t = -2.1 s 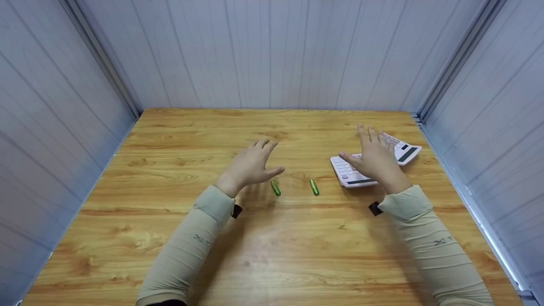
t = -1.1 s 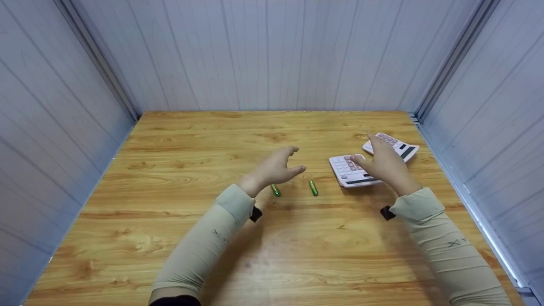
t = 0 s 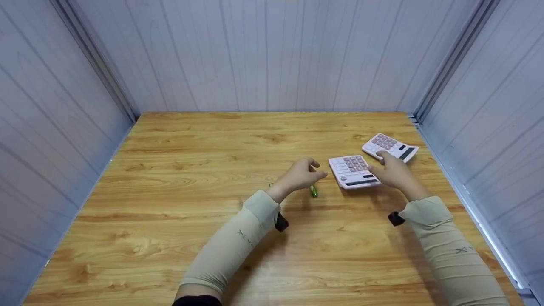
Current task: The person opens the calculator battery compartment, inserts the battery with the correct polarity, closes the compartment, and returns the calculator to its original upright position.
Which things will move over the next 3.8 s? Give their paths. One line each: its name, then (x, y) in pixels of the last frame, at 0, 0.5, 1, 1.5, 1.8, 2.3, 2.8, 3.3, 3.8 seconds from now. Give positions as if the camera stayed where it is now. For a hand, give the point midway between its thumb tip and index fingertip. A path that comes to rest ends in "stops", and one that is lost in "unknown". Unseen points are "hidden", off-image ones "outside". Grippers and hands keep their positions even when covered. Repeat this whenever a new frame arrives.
pale pink calculator: (354, 172) (354, 172) (354, 172) (353, 171) (352, 172) (353, 168) (350, 156) (347, 149) (344, 147)
left hand: (320, 168) (328, 173) (339, 182) (347, 182) (345, 184) (344, 182) (336, 169) (334, 163) (330, 162)
right hand: (370, 158) (374, 166) (374, 173) (371, 177) (369, 180) (369, 178) (367, 163) (361, 151) (361, 147)

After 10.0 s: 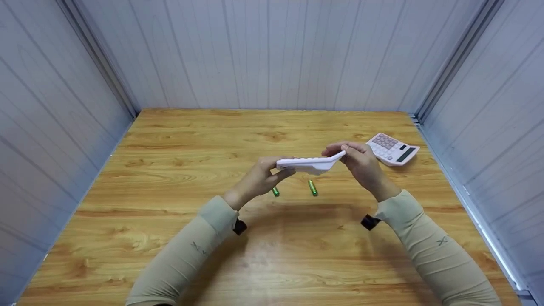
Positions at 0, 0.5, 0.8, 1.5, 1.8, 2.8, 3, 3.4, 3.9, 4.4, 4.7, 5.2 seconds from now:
pale pink calculator: (310, 164) (305, 158) (303, 158) (301, 156) (301, 156) (302, 156) (303, 156) (300, 154) (301, 154) (299, 154) (297, 152) (293, 150)
pale pink battery cover: hidden (318, 166) (316, 163) (314, 158) (314, 157) (317, 156) (318, 156) (317, 155) (319, 156) (317, 156) (319, 155) (332, 156)
left hand: (295, 167) (291, 160) (288, 159) (287, 153) (288, 152) (290, 153) (290, 153) (287, 150) (288, 150) (286, 150) (285, 148) (281, 146)
right hand: (331, 145) (327, 151) (324, 150) (323, 148) (324, 145) (316, 147) (316, 147) (315, 144) (313, 149) (309, 154) (314, 151) (328, 154)

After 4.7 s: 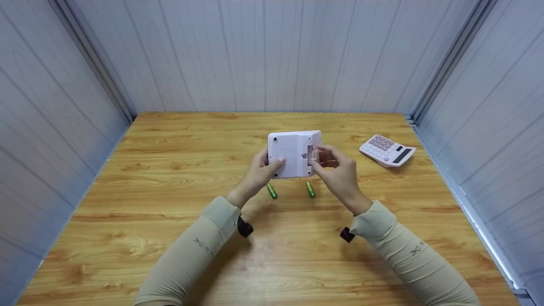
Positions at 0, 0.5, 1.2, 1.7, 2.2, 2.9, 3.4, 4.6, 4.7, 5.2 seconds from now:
pale pink calculator: (294, 154) (290, 152) (287, 151) (286, 152) (283, 150) (269, 150) (267, 150) (273, 152) (273, 152) (278, 154)
green battery: (310, 190) (310, 190) (310, 190) (310, 190) (310, 190) (310, 190) (310, 190) (314, 175) (314, 172) (314, 165)
pale pink battery cover: (316, 157) (329, 158) (343, 174) (349, 184) (348, 188) hidden hidden hidden hidden hidden
left hand: (282, 151) (278, 149) (274, 148) (273, 148) (270, 147) (256, 147) (254, 147) (260, 150) (261, 150) (265, 150)
right hand: (311, 154) (325, 156) (339, 173) (344, 185) (345, 190) (325, 181) (308, 188) (311, 173) (311, 171) (311, 161)

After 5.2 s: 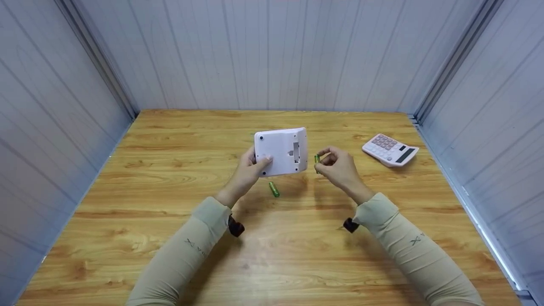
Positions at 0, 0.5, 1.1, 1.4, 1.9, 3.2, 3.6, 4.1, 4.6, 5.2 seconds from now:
pale pink calculator: (281, 152) (286, 154) (292, 156) (293, 156) (294, 158) (296, 161) (297, 159) (293, 157) stops
green battery: (317, 164) (314, 159) (311, 159) (310, 159) (309, 160) (310, 166) (311, 165) (307, 161) stops
left hand: (268, 148) (274, 152) (279, 152) (281, 153) (281, 154) (282, 155) (283, 155) (280, 152) stops
right hand: (314, 160) (311, 154) (309, 153) (309, 154) (309, 152) (312, 154) (313, 152) (323, 157) (332, 165) (341, 177)

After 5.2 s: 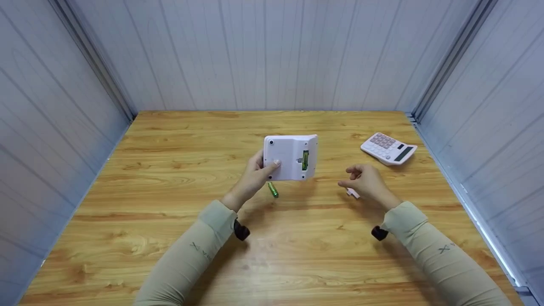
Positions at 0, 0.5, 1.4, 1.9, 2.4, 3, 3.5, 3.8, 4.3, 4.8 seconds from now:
pale pink battery cover: (353, 192) (350, 189) (348, 187) (347, 173) (343, 166) (335, 165) (323, 163) (317, 161) (313, 159) (313, 158)
right hand: (339, 176) (342, 187) (343, 190) (342, 175) (338, 167) (330, 165) (318, 164) (312, 162) (307, 160) (305, 158)

